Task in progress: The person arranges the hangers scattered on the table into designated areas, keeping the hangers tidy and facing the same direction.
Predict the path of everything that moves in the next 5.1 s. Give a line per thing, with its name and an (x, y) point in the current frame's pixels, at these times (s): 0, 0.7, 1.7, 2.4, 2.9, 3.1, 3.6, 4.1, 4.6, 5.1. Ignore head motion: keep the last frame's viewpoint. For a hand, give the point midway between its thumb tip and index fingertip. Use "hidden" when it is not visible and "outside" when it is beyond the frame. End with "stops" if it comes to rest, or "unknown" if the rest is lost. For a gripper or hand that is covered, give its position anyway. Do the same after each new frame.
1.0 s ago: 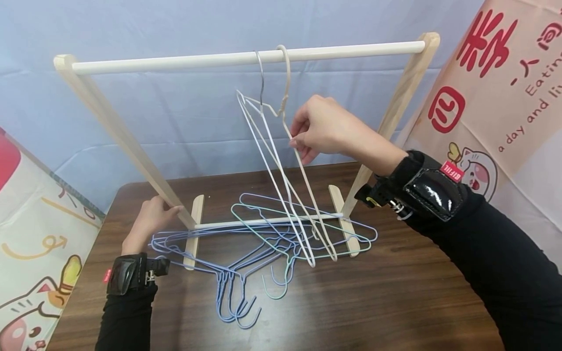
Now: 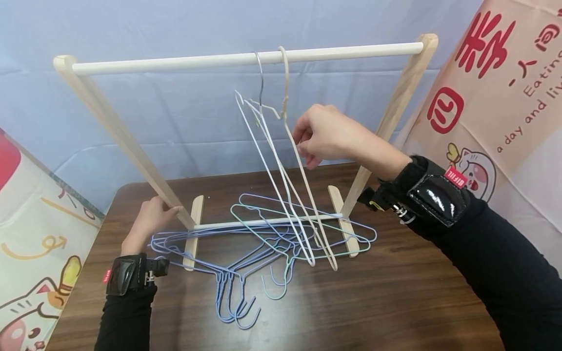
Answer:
right hand: (305, 148) (311, 159) (323, 189) (318, 217) (315, 232) (320, 236) (311, 253) (310, 257) (311, 253) (316, 242)

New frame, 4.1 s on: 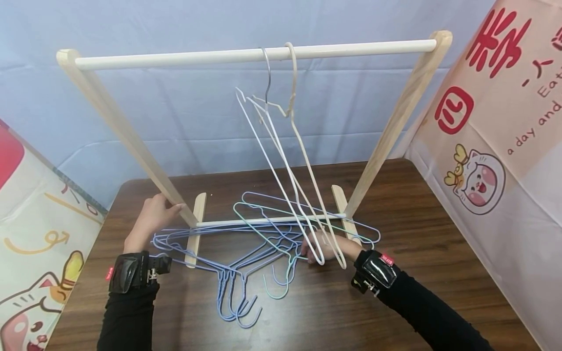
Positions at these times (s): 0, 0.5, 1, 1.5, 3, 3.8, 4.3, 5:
mint green hanger: (301, 233) (305, 231) (305, 227) (305, 223) (309, 218) (319, 211) (320, 203) (322, 187)
right hand: (313, 257) (314, 253) (319, 242) (323, 233) (326, 213) (337, 204) (341, 197) (343, 183)

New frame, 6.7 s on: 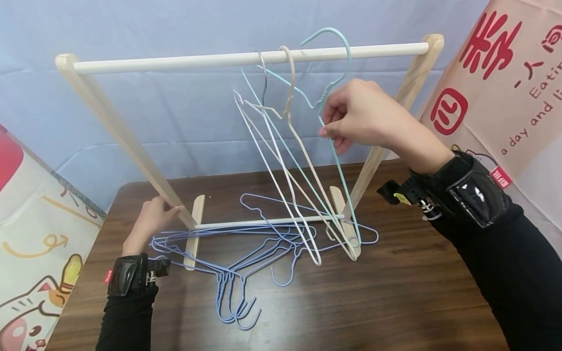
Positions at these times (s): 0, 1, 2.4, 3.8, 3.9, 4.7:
mint green hanger: (310, 144) (291, 160) (266, 161) (278, 165) (278, 165) (280, 170)
right hand: (328, 133) (306, 140) (280, 139) (282, 139) (283, 139) (296, 140)

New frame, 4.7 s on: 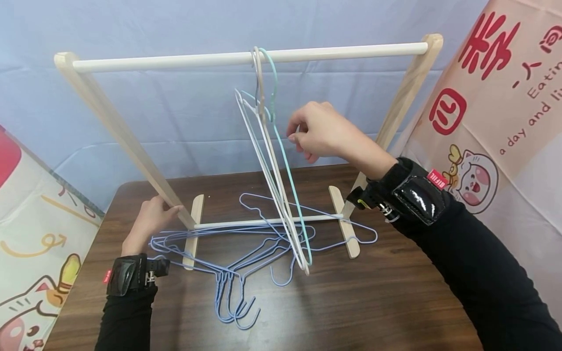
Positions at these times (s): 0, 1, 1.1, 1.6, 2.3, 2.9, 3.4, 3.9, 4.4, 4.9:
right hand: (297, 140) (316, 180) (317, 185) (318, 209) (320, 236) (314, 248) (316, 251) (316, 244) (319, 237) (325, 227)

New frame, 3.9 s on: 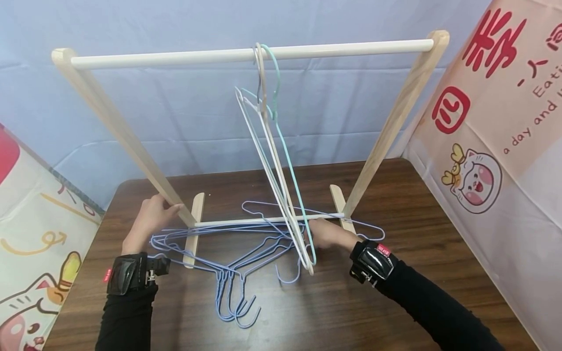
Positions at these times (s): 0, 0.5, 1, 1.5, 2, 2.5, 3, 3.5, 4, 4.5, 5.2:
lavender blue hanger: (310, 228) (312, 224) (314, 221) (317, 216) (321, 220) (323, 212) (322, 199) (321, 186) (319, 176) (317, 167) (315, 157)
right hand: (317, 244) (320, 236) (326, 226) (332, 217) (335, 212) (338, 200) (338, 191) (337, 180) (334, 169) (331, 159) (328, 142)

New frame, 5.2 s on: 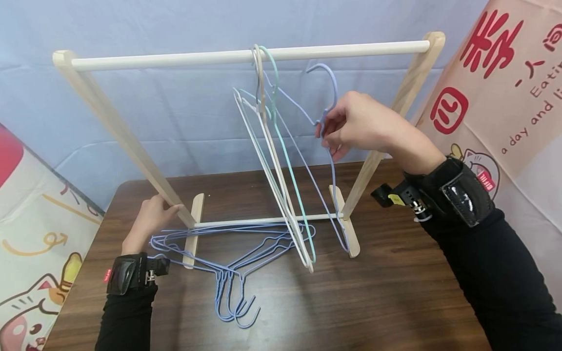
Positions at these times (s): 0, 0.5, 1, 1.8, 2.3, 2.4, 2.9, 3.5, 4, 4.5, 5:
lavender blue hanger: (313, 157) (307, 142) (299, 139) (289, 150) (289, 158) (289, 161) (289, 165) stops
right hand: (327, 142) (322, 126) (311, 123) (298, 127) (297, 128) (298, 127) (301, 131) (311, 163) (318, 184) (327, 205) (344, 218)

